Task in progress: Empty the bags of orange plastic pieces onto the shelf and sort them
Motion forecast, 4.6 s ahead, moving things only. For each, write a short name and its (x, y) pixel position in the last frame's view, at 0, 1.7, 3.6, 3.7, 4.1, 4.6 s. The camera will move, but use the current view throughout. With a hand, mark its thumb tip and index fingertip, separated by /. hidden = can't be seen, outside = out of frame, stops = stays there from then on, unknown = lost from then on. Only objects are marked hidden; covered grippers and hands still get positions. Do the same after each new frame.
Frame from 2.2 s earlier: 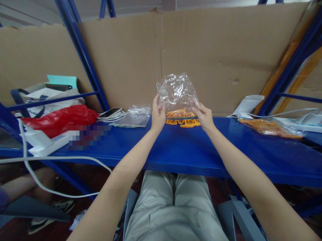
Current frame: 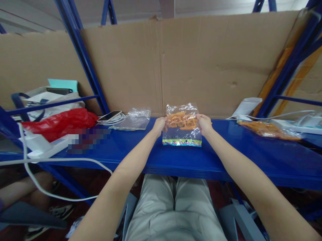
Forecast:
clear plastic bag with colorful header: (182, 125) (184, 121) hidden (136, 119) stops
left hand: (168, 116)/(168, 121) (172, 116)/(166, 107) unknown
right hand: (194, 115)/(197, 116) (199, 110)/(199, 112) (196, 114)/(196, 107) stops

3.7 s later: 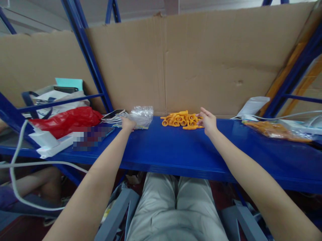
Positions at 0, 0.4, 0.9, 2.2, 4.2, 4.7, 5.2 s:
clear plastic bag with colorful header: (278, 131) (278, 131) (278, 131) (278, 131) (276, 131) (276, 124) (276, 116)
left hand: (136, 123)/(121, 114) (143, 123)/(129, 111) (149, 124)/(146, 121) (169, 118)/(171, 116) (173, 125)/(177, 122) stops
right hand: (199, 113)/(200, 107) (199, 113)/(199, 108) (200, 114)/(198, 108) (197, 119)/(194, 117) (287, 128)/(280, 126) unknown

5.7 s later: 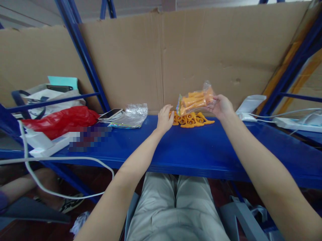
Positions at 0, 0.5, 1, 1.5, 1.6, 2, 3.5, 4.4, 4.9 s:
clear plastic bag with colorful header: (196, 101) (183, 128) (182, 129) (182, 129) (182, 128) (182, 128) (195, 125) (191, 109) (197, 110)
left hand: (171, 111)/(174, 107) (177, 121)/(180, 124) (181, 123)/(183, 120) (180, 122)/(180, 114) (181, 122)/(179, 112) (181, 123)/(178, 114) (186, 127)/(184, 121) (181, 105)/(180, 106) (186, 107)/(181, 95)
right hand: (211, 99)/(212, 96) (193, 118)/(192, 117) (190, 118)/(192, 118) (186, 125)/(185, 114) (186, 125)/(186, 112) (189, 128)/(187, 116) unknown

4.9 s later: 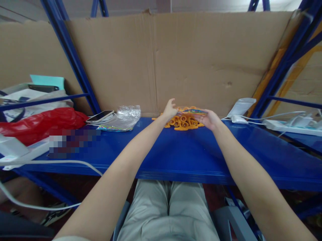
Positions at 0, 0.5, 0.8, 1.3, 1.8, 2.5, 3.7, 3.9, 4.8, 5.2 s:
clear plastic bag with colorful header: (189, 112) (189, 109) (191, 103) (190, 104) (190, 97) (176, 76) (179, 122) (183, 118) (183, 116) (174, 128)
left hand: (179, 110)/(175, 97) (180, 108)/(184, 97) (184, 105)/(188, 96) (184, 100)/(181, 87) (184, 103)/(183, 96) (168, 81)/(170, 82) (169, 119)/(165, 108) (170, 119)/(165, 110) (169, 117)/(166, 122) (165, 113)/(165, 118)
right hand: (200, 110)/(197, 108) (197, 105)/(195, 103) (201, 95)/(200, 88) (201, 91)/(199, 86) (201, 84)/(199, 79) (188, 128)/(189, 127) (192, 113)/(193, 117) (196, 110)/(197, 115) (200, 107)/(198, 113) (186, 114)/(188, 120)

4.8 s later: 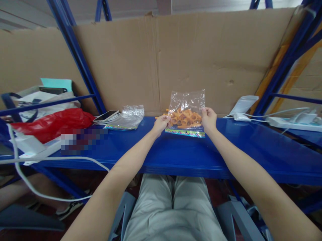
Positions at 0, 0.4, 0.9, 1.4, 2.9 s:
clear plastic bag with colorful header: (186, 114) (177, 126) (179, 127) (180, 131) (188, 105)
left hand: (172, 116)/(170, 121) (169, 112)/(168, 116) (165, 114)/(169, 116) (165, 111)/(167, 117) (169, 119)/(185, 112)
right hand: (202, 105)/(200, 111) (189, 112)/(191, 118) (192, 114)/(193, 117) (191, 116)/(192, 118) (205, 107)/(206, 106)

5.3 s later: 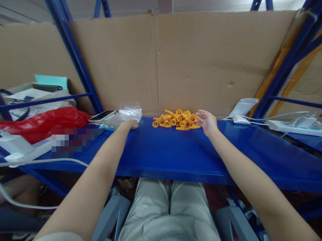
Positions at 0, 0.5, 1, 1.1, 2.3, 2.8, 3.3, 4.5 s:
right hand: (199, 113)/(199, 110) (198, 113)/(199, 111) (199, 114)/(199, 111) (199, 114)/(199, 111) (199, 115)/(198, 112) (193, 121)/(193, 118) (187, 126)/(189, 122) (184, 124)/(188, 124)

